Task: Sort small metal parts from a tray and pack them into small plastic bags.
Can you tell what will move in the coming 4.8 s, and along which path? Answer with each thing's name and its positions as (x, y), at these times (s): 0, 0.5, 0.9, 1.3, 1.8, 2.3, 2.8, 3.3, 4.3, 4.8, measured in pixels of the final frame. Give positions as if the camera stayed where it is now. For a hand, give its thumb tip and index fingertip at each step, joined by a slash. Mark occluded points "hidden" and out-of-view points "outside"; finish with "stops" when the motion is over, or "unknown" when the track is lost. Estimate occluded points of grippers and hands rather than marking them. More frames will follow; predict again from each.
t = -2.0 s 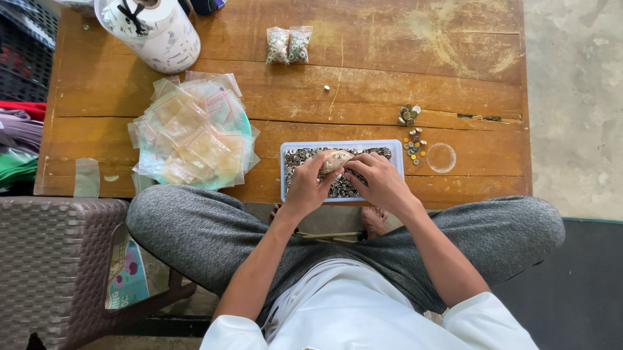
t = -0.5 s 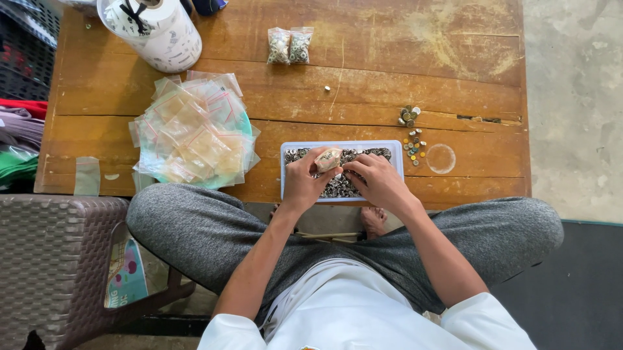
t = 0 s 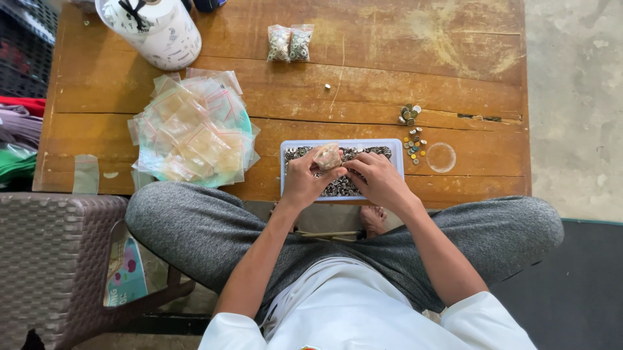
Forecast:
small clear plastic bag of metal parts: (327, 157) (331, 161) (332, 160) (333, 161) (332, 160) (335, 168) (340, 175) (337, 169) (338, 176) (333, 166)
left hand: (346, 169)/(334, 153) (347, 168)/(339, 161) (341, 162)/(344, 156) (344, 167)/(342, 163) (344, 164)/(340, 162) (348, 171)/(343, 164) (355, 179)/(353, 170) (351, 172)/(347, 167) (357, 181)/(349, 173) (349, 176)/(344, 162)
right hand: (347, 175)/(345, 169) (350, 170)/(347, 161) (347, 176)/(344, 159) (350, 172)/(347, 168) (351, 173)/(350, 170) (357, 163)/(356, 158) (356, 168)/(354, 164) (354, 174)/(353, 170) (353, 171)/(353, 167) (355, 172)/(350, 158)

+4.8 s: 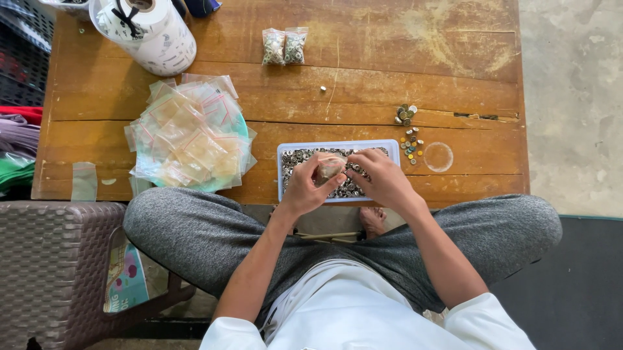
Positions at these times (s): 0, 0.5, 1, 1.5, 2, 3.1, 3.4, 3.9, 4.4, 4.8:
small clear plastic bag of metal parts: (329, 168) (331, 165) (331, 164) (328, 170) (328, 169) (334, 176) (334, 177) (323, 166) (316, 158) (326, 160)
left hand: (345, 178)/(340, 164) (343, 175)/(334, 160) (342, 168)/(336, 166) (343, 172)/(338, 167) (345, 173)/(337, 170) (353, 182)/(345, 173) (353, 180)/(345, 173) (337, 166)/(334, 168) (330, 165)/(324, 140) (340, 172)/(323, 139)
right hand: (352, 173)/(347, 160) (346, 177)/(344, 168) (347, 178)/(344, 171) (348, 176)/(346, 174) (349, 176)/(344, 174) (348, 170)/(346, 168) (349, 171)/(347, 170) (347, 169)/(343, 157) (341, 177)/(339, 165) (344, 178)/(341, 166)

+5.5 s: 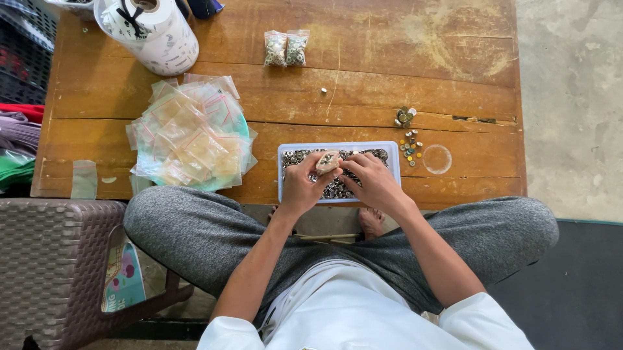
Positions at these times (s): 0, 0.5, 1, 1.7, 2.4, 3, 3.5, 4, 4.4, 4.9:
small clear plastic bag of metal parts: (327, 162) (326, 161) (327, 164) (327, 168) (326, 173) (326, 169) (337, 178) (334, 173) (337, 171) (331, 167)
left hand: (341, 170)/(332, 158) (338, 169)/(334, 162) (339, 169)/(336, 163) (343, 171)/(337, 165) (343, 174)/(338, 167) (341, 172)/(335, 169) (352, 184)/(340, 174) (349, 182)/(338, 165) (346, 180)/(342, 165) (339, 173)/(340, 165)
right hand: (342, 179)/(338, 167) (342, 179)/(339, 168) (342, 180)/(340, 168) (344, 180)/(341, 169) (344, 179)/(344, 174) (346, 175)/(342, 169) (345, 173)/(344, 170) (347, 170)/(344, 170) (347, 170)/(349, 166) (359, 161)/(357, 145)

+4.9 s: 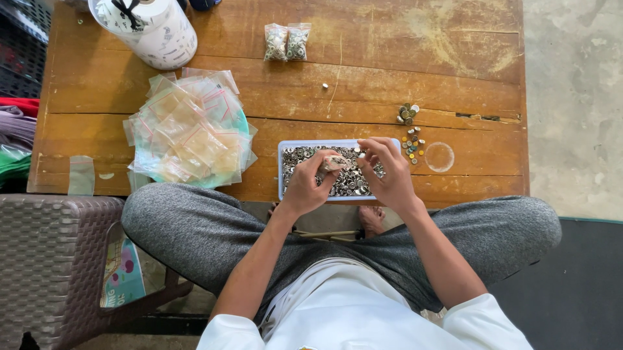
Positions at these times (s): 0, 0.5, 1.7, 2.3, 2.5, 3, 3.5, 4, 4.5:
small clear plastic bag of metal parts: (332, 163) (332, 161) (329, 162) (334, 175) (334, 171) (326, 155) (319, 154) stops
left hand: (340, 170)/(341, 162) (340, 164)/(339, 161) (343, 167)/(335, 162) (352, 181)/(344, 172) (350, 178)/(344, 165) (335, 162)/(328, 154) stops
right hand: (360, 158)/(359, 141) (345, 173)/(347, 165) (352, 167)/(345, 165) (349, 171)/(344, 168) (357, 165)/(351, 158) (347, 174)/(345, 162) (349, 175)/(345, 168) (347, 175)/(344, 167) (353, 174)/(344, 163)

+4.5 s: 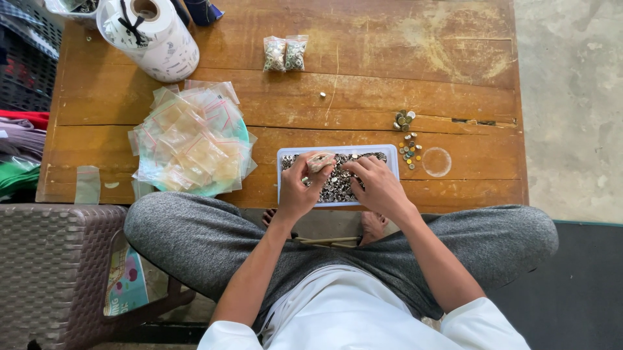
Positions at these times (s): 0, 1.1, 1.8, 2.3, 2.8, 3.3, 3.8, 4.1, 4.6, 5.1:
small clear plastic bag of metal parts: (319, 163) (319, 163) (322, 168) (320, 170) (328, 177) (334, 181) (327, 166) (324, 164) stops
left hand: (331, 169)/(324, 159) (328, 168)/(320, 152) (339, 173)/(328, 156) (338, 173)/(326, 161) (347, 181)/(338, 172) (353, 190)/(344, 175) (342, 173)/(332, 160) (339, 166)/(329, 169) (339, 169)/(333, 166) (335, 167)/(335, 167)
right hand: (353, 180)/(343, 169) (355, 181)/(344, 171) (353, 176)/(345, 171) (353, 175)/(350, 172) (351, 172)/(347, 170) (342, 181)/(341, 180) (343, 174)/(341, 158) (339, 180)/(338, 170) stops

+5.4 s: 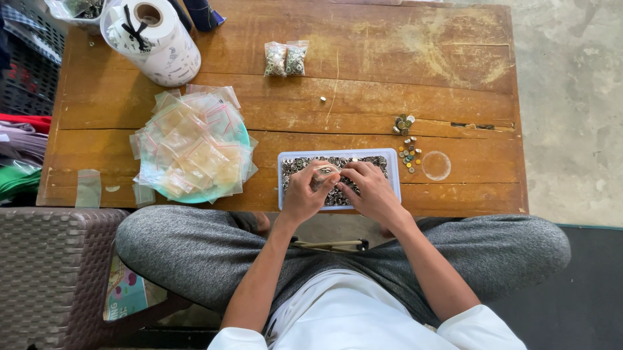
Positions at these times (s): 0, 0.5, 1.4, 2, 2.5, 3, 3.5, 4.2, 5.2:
left hand: (338, 176)/(336, 172) (341, 178)/(334, 164) (341, 181)/(329, 161) (343, 183)/(336, 165) (341, 180)/(336, 171) (340, 180)/(335, 177) (344, 178)/(339, 177) (341, 179)/(335, 180) (342, 177)/(340, 174)

